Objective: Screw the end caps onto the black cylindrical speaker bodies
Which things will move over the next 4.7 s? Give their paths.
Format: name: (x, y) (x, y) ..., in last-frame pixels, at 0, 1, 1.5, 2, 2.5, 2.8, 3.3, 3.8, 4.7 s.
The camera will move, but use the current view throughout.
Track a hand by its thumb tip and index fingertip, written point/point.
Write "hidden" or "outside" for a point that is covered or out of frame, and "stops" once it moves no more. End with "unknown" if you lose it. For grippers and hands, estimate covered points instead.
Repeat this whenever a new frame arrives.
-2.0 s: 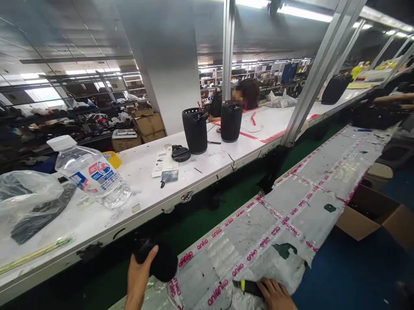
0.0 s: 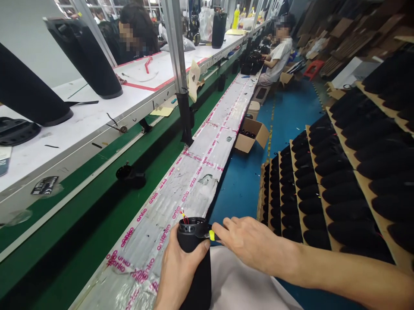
yellow and black utility knife: (219, 236) (213, 224) (223, 237) (227, 238) (229, 242) (233, 242) (230, 234) (224, 246) (228, 244)
black cylindrical speaker body: (195, 263) (194, 257) (203, 265) (208, 274) (213, 279) (211, 275) (217, 273) (215, 280) (215, 282)
left hand: (205, 237)/(184, 222) (193, 226)/(178, 221) (196, 247)/(192, 225) (201, 259)/(191, 227) (208, 261)/(195, 233) (204, 261)/(194, 233) (198, 255)/(194, 231) (215, 254)/(199, 230) (218, 258)/(196, 234)
right hand: (231, 233)/(221, 232) (204, 231)/(208, 226) (215, 234)/(215, 231) (225, 250)/(224, 234) (229, 252)/(237, 239) (238, 246)/(230, 235) (229, 240)/(225, 240) (228, 256)/(230, 243) (236, 242)/(240, 245)

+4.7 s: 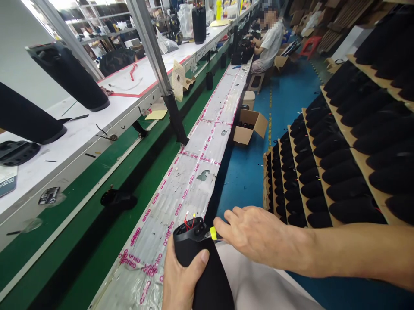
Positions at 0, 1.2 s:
left hand: (204, 245)/(188, 227) (192, 241)/(176, 225)
right hand: (223, 230)/(226, 232) (212, 245)/(219, 237)

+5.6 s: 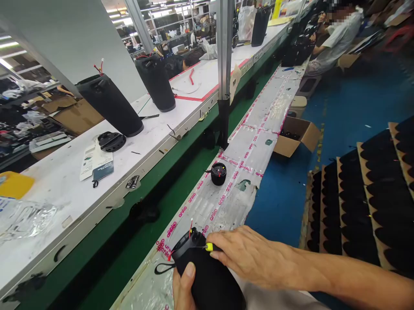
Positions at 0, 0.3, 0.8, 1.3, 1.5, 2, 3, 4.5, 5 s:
yellow and black utility knife: (216, 247) (218, 248) (227, 248) (232, 264) (232, 242) (216, 254) (215, 255) (210, 234) (210, 192)
black cylindrical speaker body: (207, 274) (205, 275) (204, 278) (213, 272) (206, 276) (205, 278) (201, 277) (202, 231) (207, 192)
black cylindrical speaker body: (143, 212) (143, 212) (143, 212) (143, 212) (143, 212) (143, 212) (143, 212) (143, 212) (107, 240)
left hand: (188, 259)/(191, 241) (192, 256)/(183, 242) (185, 253)/(176, 246) (180, 264)/(191, 239) (183, 261)/(182, 245) (194, 259)/(185, 247) (194, 253)/(180, 251) (202, 238)/(181, 222) (124, 230)/(104, 238)
right hand: (218, 259)/(211, 249) (218, 260)/(215, 252) (217, 274)/(218, 251) (222, 266)/(209, 251) (217, 242)/(221, 244) (213, 263)/(210, 257) (213, 261)/(215, 256) (209, 237)/(206, 232) (207, 195)/(208, 192)

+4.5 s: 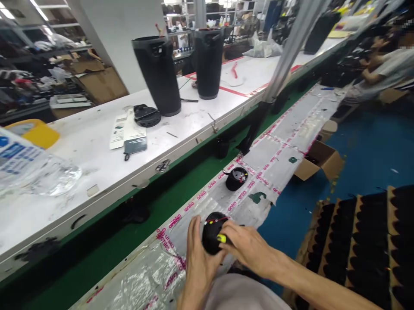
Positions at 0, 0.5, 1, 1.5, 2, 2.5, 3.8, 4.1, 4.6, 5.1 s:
yellow and black utility knife: (226, 240) (230, 194) (230, 236) (250, 249) (234, 289) (233, 290) (246, 299) (234, 274) (244, 277) (235, 281)
black cylindrical speaker body: (215, 233) (222, 194) (229, 192) stops
black cylindrical speaker body: (135, 212) (114, 216) (186, 253) outside outside outside outside outside outside outside
left hand: (218, 242)/(195, 218) (131, 209)/(109, 212) (158, 253)/(153, 228) (189, 259)/(168, 229) (213, 284)/(187, 249) (210, 280)/(185, 256) (172, 270)/(180, 246) (194, 268)/(176, 253) (190, 285)/(193, 259) (210, 295)/(193, 255)
right hand: (224, 243)/(221, 236) (226, 197)/(226, 194) (219, 229)/(215, 225) (242, 262)/(234, 252) (231, 295)/(234, 291) (233, 296)/(235, 295) outside/(217, 278) outside/(218, 261) (239, 287)/(234, 277) (227, 291)/(234, 275)

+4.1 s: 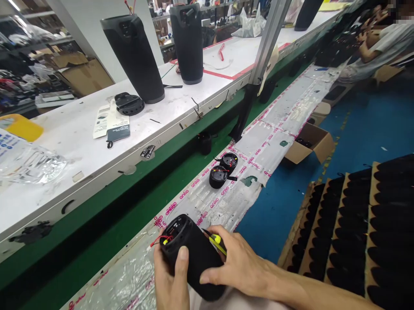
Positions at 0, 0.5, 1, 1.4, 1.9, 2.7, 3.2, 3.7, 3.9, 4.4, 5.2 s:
yellow and black utility knife: (219, 244) (226, 244) (218, 248) (228, 239) (240, 238) (220, 246) (238, 241) (217, 249) (226, 244) stops
black cylindrical speaker body: (193, 257) (200, 278) (202, 279) (202, 278) (203, 282) (205, 278) (204, 279) (203, 278) (204, 275) (206, 274) (209, 277)
left hand: (179, 240)/(166, 230) (178, 254)/(184, 236) (193, 259)/(183, 231) (199, 260)/(183, 232) (206, 262)/(184, 236) (203, 250)/(183, 231) (208, 252)/(183, 233) (206, 250)/(183, 232) (200, 251)/(183, 231) (196, 252)/(191, 230) (206, 252)/(190, 227)
right hand: (203, 283)/(206, 236) (221, 251)/(218, 245) (209, 255)/(217, 243) (217, 246)/(223, 246) (237, 246)/(228, 250) (210, 255)/(219, 245) (229, 245)/(226, 251) (216, 253)/(220, 248) (210, 250)/(216, 243) (214, 249)/(219, 244) (215, 250)/(221, 241)

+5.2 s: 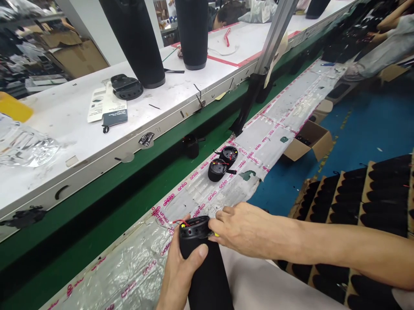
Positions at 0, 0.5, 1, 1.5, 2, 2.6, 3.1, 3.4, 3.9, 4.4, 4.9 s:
yellow and black utility knife: (220, 233) (235, 229) (220, 226) (219, 233) (218, 233) (218, 234) (218, 236) (227, 232) (218, 234) (222, 231) (215, 234)
left hand: (203, 240)/(186, 218) (210, 241)/(188, 220) (201, 240)/(188, 216) (206, 236)/(186, 215) (205, 237)/(184, 216) (201, 241)/(188, 217) (205, 239)/(188, 218) (207, 239)/(187, 220) (201, 236)/(187, 217) (180, 240)/(188, 218) (195, 239)/(181, 218)
right hand: (212, 240)/(218, 231) (224, 236)/(224, 239) (210, 236)/(217, 228) (209, 239)/(218, 230) (208, 239)/(217, 230) (208, 241)/(217, 233) (209, 242)/(218, 234) (215, 240)/(220, 241) (209, 239)/(217, 229) (211, 238)/(215, 231) (205, 241)/(214, 230)

